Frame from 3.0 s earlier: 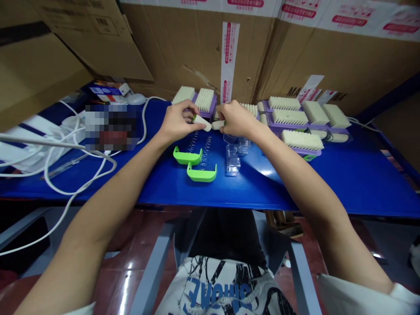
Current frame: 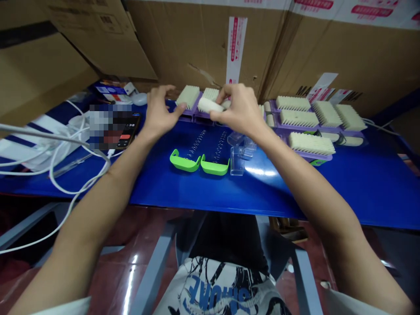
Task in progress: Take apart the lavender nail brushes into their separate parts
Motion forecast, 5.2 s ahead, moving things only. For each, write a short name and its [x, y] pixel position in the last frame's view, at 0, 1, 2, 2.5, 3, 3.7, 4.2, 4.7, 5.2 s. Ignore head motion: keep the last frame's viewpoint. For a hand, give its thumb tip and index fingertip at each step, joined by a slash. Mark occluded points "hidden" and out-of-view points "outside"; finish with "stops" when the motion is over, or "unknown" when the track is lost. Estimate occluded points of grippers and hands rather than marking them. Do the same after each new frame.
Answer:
lavender nail brush body: [308, 147] [308, 147] [308, 147] [308, 147] [308, 147] [308, 147] [308, 147] [306, 148] [270, 115]
small white roller: [209, 106] [208, 135] [208, 132] stops
small white roller: [225, 105] hidden hidden [206, 152] stops
small white roller: [276, 145] [276, 145] [276, 145] [276, 145] hidden hidden hidden [274, 142] [230, 117]
green end cap with spring: [185, 163] [193, 160] [183, 166] [192, 149] [194, 148] [184, 149] stops
green end cap with spring: [215, 167] [215, 167] [215, 167] [206, 171] [213, 170] stops
green end cap: [318, 162] [318, 162] [318, 162] [318, 162] [318, 162] [318, 162] [319, 162] [321, 163] [320, 129]
clear plastic cover: [238, 161] [238, 161] [238, 161] [238, 161] [238, 161] [243, 165] [263, 148] [254, 156] [254, 156]
clear plastic cover: [248, 149] [248, 149] [248, 149] [248, 149] [248, 147] [248, 145] [245, 139] [238, 141] [238, 141]
right hand: [214, 110]/[217, 103] [212, 120]/[203, 120] [202, 148]/[202, 147] [218, 169]/[210, 168] [238, 144]/[228, 137] [252, 155]/[242, 144] [261, 152]/[258, 131] [308, 164]/[314, 140] [277, 133]/[279, 94]

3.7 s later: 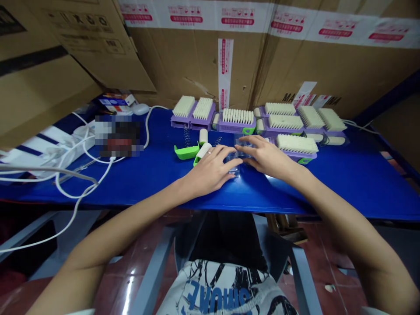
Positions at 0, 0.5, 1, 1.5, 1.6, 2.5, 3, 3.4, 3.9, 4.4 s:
lavender nail brush body: [295, 147] [295, 147] [293, 148] [251, 120] [259, 145] [255, 160] [258, 156] [264, 155] [265, 147] [240, 128]
small white roller: hidden hidden [264, 144] [216, 121] [230, 134] [235, 143] [194, 115] [194, 129] hidden hidden
green end cap: [304, 160] [305, 160] [306, 161] [285, 129] hidden hidden hidden hidden hidden [268, 143]
green slotted plate with spring: hidden hidden hidden hidden hidden hidden [245, 137] [250, 136] [261, 126] [208, 125]
clear plastic cover: [235, 164] [250, 148] [240, 155] stops
clear plastic cover: [240, 147] [236, 142] [230, 144] stops
left hand: [233, 172]/[241, 162] [231, 149]/[237, 130] [221, 128]/[227, 126] [235, 143]/[230, 123] [242, 154]/[239, 132] [246, 154]/[243, 145] [203, 113]/[198, 109] [203, 128]/[194, 127] [225, 130]/[226, 111] [223, 147]/[221, 113]
right hand: [244, 156]/[235, 147] [251, 153]/[248, 135] [295, 163]/[300, 140] [259, 134]/[258, 102] [245, 155]/[243, 132] [233, 153]/[250, 143] [248, 140]/[247, 133] [252, 137]/[252, 134] [266, 129]/[269, 107] [265, 126]/[263, 103]

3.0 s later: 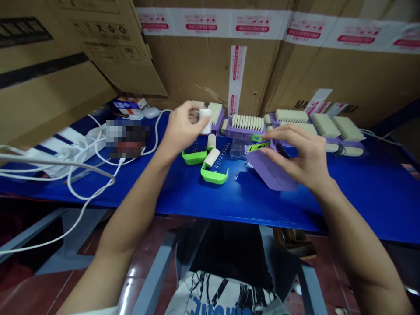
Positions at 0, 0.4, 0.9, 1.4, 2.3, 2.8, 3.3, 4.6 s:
lavender nail brush body: [272, 167] [280, 168] [285, 161] [258, 137] [245, 140] [250, 136] [214, 111] [172, 109]
small white roller: [205, 121] [203, 134] hidden hidden hidden hidden [201, 141] [201, 141]
green end cap: hidden hidden hidden [285, 153] [257, 167] [266, 158] [259, 154] [240, 171]
green slotted plate with spring: [258, 146] [263, 145] [277, 136] [220, 132] [225, 126] hidden hidden hidden
left hand: [215, 118]/[209, 114] [212, 133]/[203, 132] [238, 137]/[238, 118] [236, 156]/[233, 120] [240, 166]/[237, 103] [237, 154]/[229, 112] [204, 119]/[199, 101] [172, 122]/[160, 115]
right hand: [261, 149]/[261, 142] [265, 146]/[266, 143] [283, 139]/[288, 116] [281, 136]/[279, 111] [251, 172]/[261, 127] [258, 165]/[272, 127] [254, 169]/[255, 138] [262, 147]/[259, 141]

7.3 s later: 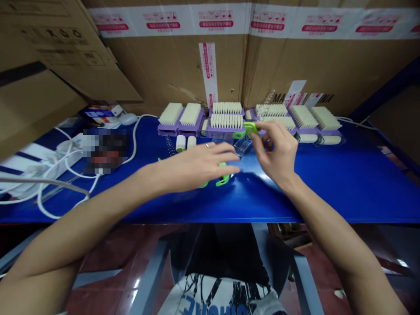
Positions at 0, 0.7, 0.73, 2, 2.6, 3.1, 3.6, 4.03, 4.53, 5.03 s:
green end cap: [223, 175] [229, 122] [222, 119] [222, 128] [231, 126] [230, 130] [233, 131] [231, 132] stops
green slotted plate with spring: [251, 129] [325, 93] [331, 88] [224, 141] [230, 135] [231, 137] [230, 138] [227, 137] [229, 136] [228, 133]
left hand: [221, 162]/[237, 168] [231, 117]/[236, 102] [225, 114]/[230, 100] [222, 127]/[229, 115] [224, 141]/[234, 114] [224, 140]/[237, 120] [224, 139]/[231, 121] [220, 131]/[226, 116] [221, 129]/[229, 122] [218, 132]/[228, 123]
right hand: [254, 132]/[250, 129] [303, 99]/[327, 63] [303, 95]/[329, 59] [225, 140]/[229, 142] [236, 133]/[238, 133] [236, 133]/[234, 128] [233, 132]/[232, 123] [232, 131]/[229, 122] [232, 128]/[229, 123] [224, 126]/[228, 124]

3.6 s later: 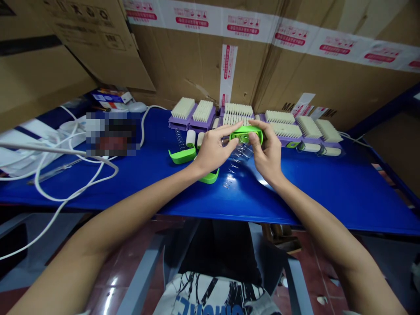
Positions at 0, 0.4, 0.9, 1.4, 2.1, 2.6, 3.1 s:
left hand: [237, 139]/[246, 122] [239, 130]/[244, 117] [240, 128]/[247, 123] [233, 131]/[244, 123] [241, 135]/[247, 126] unknown
right hand: [250, 133]/[248, 124] [251, 131]/[246, 123] [250, 128]/[246, 124] [242, 126]/[243, 125] [241, 129]/[240, 130] stops

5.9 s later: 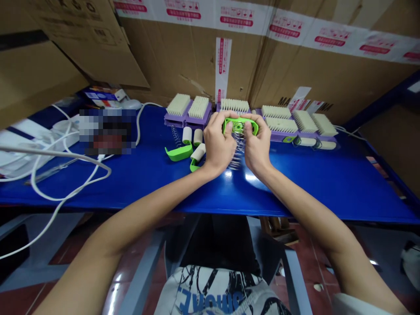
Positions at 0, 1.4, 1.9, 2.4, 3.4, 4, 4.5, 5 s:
green end cap: [241, 124] [240, 122] [235, 121] [230, 117] [227, 120] [239, 130] stops
green slotted plate with spring: [240, 128] [239, 127] [243, 127] [249, 132] [246, 129] [240, 125] [237, 133] [238, 135]
left hand: [230, 120]/[237, 119] [240, 132]/[238, 107] [237, 130]/[233, 113] [227, 127]/[224, 109] [225, 133]/[223, 113] [232, 142]/[237, 123] [234, 137]/[235, 125] [240, 137]/[237, 126]
right hand: [243, 118]/[238, 118] [240, 130]/[241, 114] [252, 129]/[248, 129] [260, 131]/[255, 135] [254, 131]/[250, 131] [244, 131]/[244, 129] [241, 134]/[239, 129] [240, 133]/[238, 130]

